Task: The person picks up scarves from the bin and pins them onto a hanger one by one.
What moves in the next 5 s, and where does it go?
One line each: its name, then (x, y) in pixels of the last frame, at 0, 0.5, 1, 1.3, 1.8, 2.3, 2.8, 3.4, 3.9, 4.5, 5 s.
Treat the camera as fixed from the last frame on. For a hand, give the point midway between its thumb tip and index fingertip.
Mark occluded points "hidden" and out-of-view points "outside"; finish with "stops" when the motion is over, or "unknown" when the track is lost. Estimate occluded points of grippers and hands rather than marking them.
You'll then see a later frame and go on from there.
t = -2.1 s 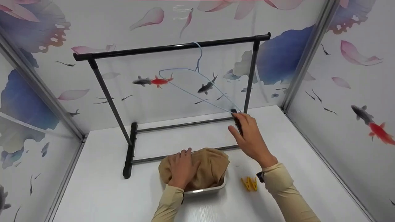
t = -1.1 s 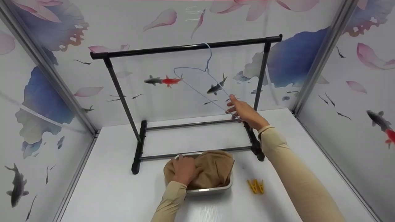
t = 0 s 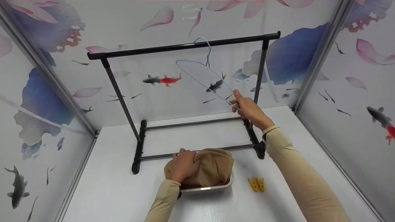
light blue wire hanger: (207, 79) (206, 101) (192, 132) (187, 142) (185, 157) (201, 136) (198, 135) (200, 137) (192, 141) (188, 139) (198, 130)
tan fringed scarf: (202, 168) (197, 165) (203, 159) (203, 157) (199, 163) (200, 165) (198, 164) (197, 164) (198, 168) (199, 169) (197, 164)
left hand: (201, 160) (202, 150) (201, 132) (200, 128) (208, 132) (177, 152) (178, 150) (176, 139) (218, 157) (225, 157) (179, 147)
right hand: (234, 99) (239, 122) (235, 149) (233, 156) (232, 165) (243, 151) (244, 150) (245, 153) (244, 152) (242, 150) (252, 146)

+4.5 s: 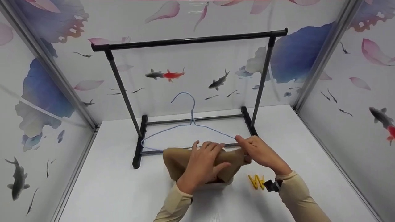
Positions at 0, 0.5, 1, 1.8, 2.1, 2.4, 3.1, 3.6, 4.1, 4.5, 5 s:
light blue wire hanger: (192, 134) (202, 125) (197, 131) (189, 132) (198, 129) (202, 127) (201, 128) (195, 129) (197, 128) (199, 127) (200, 124)
tan fringed scarf: (202, 165) (200, 159) (198, 164) (200, 163) (205, 164) (201, 159) (197, 162) (203, 160) (202, 163) (199, 162) (196, 157)
left hand: (228, 153) (182, 142) (211, 151) (227, 149) (203, 153) (184, 140) (195, 150) (208, 139) (205, 150) (193, 155) (192, 147)
right hand: (245, 147) (255, 143) (251, 145) (245, 145) (251, 145) (255, 144) (257, 143) (249, 147) (254, 144) stops

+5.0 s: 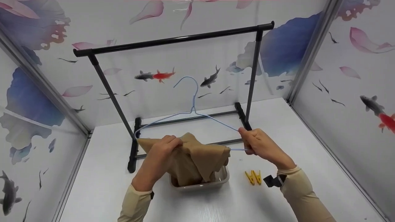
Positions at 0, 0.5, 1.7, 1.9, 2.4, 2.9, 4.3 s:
light blue wire hanger: (192, 124) (192, 124) (197, 126) (199, 124) (197, 124) (186, 125) (191, 115)
tan fringed scarf: (189, 158) (195, 162) (198, 163) (199, 162) (198, 161) (196, 162) (195, 155)
left hand: (185, 148) (189, 148) (176, 147) (178, 147) (166, 146) (193, 146) (147, 131)
right hand: (248, 140) (249, 139) (242, 142) (244, 134) (245, 130) (235, 130) (257, 133)

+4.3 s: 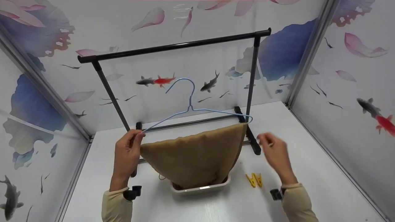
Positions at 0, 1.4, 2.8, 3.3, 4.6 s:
light blue wire hanger: (192, 118) (201, 121) (192, 126) (192, 128) (197, 129)
yellow clothespin: (251, 180) (162, 146) (145, 154) (143, 155) (148, 152)
yellow clothespin: (259, 180) (259, 180) (256, 177) (256, 156) (242, 134)
left hand: (149, 135) (155, 140) (147, 145) (146, 146) (149, 144)
right hand: (257, 136) (169, 146) (258, 179) (256, 156) (249, 132)

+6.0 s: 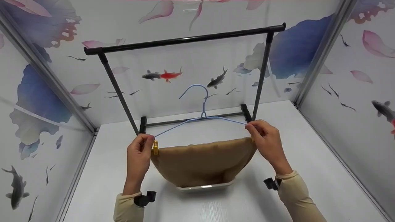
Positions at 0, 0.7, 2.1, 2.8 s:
light blue wire hanger: (204, 125) (204, 115) (207, 91) (201, 72)
tan fringed scarf: (204, 163) (203, 157) (204, 141) (201, 128)
yellow clothespin: (156, 148) (157, 134) (160, 107) (162, 88)
yellow clothespin: hidden (256, 129) (257, 108) (247, 91)
left hand: (159, 138) (145, 125) (129, 106) (129, 107)
right hand: (248, 127) (252, 118) (256, 95) (245, 76)

